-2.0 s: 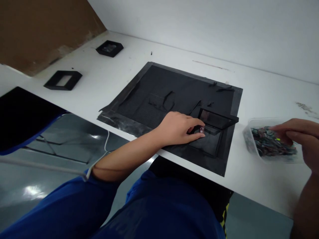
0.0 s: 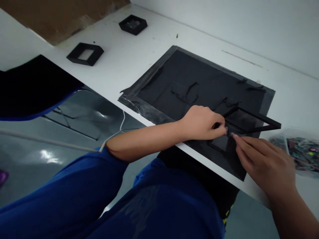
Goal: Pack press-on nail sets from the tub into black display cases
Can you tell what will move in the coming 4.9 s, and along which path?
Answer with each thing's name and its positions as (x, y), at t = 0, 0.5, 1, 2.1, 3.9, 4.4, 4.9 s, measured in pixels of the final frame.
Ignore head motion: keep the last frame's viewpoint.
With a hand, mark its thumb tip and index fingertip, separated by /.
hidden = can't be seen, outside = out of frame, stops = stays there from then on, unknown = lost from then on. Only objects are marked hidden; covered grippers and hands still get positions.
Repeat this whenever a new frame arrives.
peach-brown press-on nail: (232, 135) (232, 144) (233, 141) (232, 136) (230, 129) stops
left hand: (223, 127)/(220, 130) (221, 131)/(224, 127) (227, 136)/(229, 130) (224, 133)/(225, 126) (226, 140)/(229, 128) (225, 134)/(226, 131) (224, 132)/(226, 129)
right hand: (239, 146)/(233, 138) (236, 153)/(231, 141) (238, 149)/(234, 141) (239, 146)/(236, 137) (248, 147)/(245, 142) unknown

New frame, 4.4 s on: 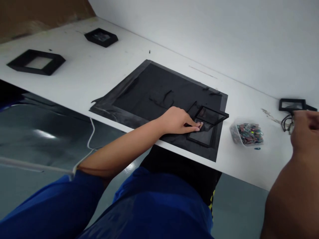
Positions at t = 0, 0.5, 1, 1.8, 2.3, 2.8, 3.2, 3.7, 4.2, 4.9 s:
lilac shiny press-on nail: hidden hidden hidden (242, 142) (208, 149) (207, 133) (208, 129) (207, 134) (209, 131) (206, 128)
left hand: (198, 129)/(198, 127) (196, 128)/(198, 126) (197, 128)/(199, 124) (200, 127)/(197, 128) (208, 154)/(205, 149) (204, 136)/(198, 139) (205, 132)/(204, 134) (207, 140)/(205, 143) (203, 137)/(204, 136) (199, 133)/(196, 126)

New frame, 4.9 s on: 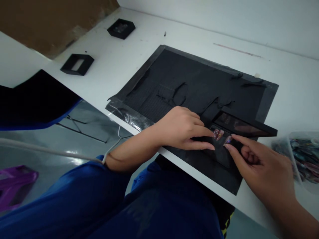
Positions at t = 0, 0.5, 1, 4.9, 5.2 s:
left hand: (215, 151)/(213, 136) (215, 154)/(217, 139) (214, 149)/(218, 140) (165, 128)/(183, 135) (156, 102)/(176, 125)
right hand: (231, 146)/(233, 137) (232, 143)/(226, 134) (230, 148)/(231, 141) (284, 168)/(283, 158) (286, 170)/(285, 167)

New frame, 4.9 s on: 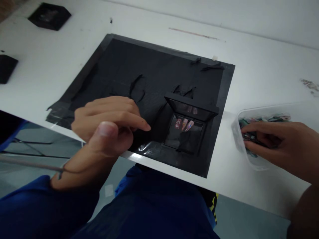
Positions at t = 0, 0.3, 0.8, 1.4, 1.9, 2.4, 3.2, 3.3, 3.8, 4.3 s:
brown jewelled press-on nail: hidden hidden (249, 140) (154, 184) (162, 163) (164, 161) (188, 139) (189, 137) (191, 131) (190, 131)
left hand: (84, 131)/(137, 133) (61, 101)/(129, 124) (99, 118)/(149, 129) (180, 191)/(175, 176) (184, 167)/(187, 153) (184, 168)/(191, 147) (170, 184)/(163, 158) (165, 199)/(158, 163) (173, 177)/(165, 157) (180, 147)/(165, 143)
right hand: (243, 144)/(245, 135) (244, 145)/(246, 143) (252, 139)/(253, 136) (188, 178)/(182, 186) (188, 164)/(180, 152) (189, 153)/(188, 161) (199, 138)/(203, 136) (199, 136)/(203, 133) (196, 134)/(202, 125) (194, 133)/(201, 132)

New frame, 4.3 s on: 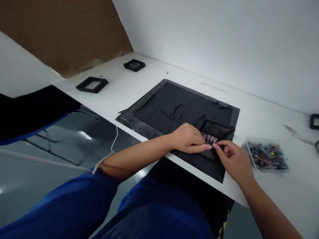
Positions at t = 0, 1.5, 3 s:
left hand: (210, 149)/(196, 148) (207, 139)/(193, 140) (204, 136)/(193, 136)
right hand: (216, 145)/(218, 147) (260, 153)/(261, 150) unknown

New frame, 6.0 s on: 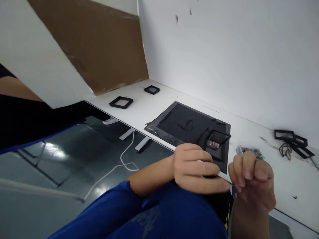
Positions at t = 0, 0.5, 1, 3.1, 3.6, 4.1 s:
reddish patterned press-on nail: (238, 189) (226, 150) (221, 147) stops
left hand: (221, 184)/(220, 185) (205, 139)/(208, 137) (205, 147)/(207, 146) (202, 148)/(202, 142) stops
right hand: (261, 181)/(248, 182) (226, 150)/(227, 149) (221, 148)/(222, 145) stops

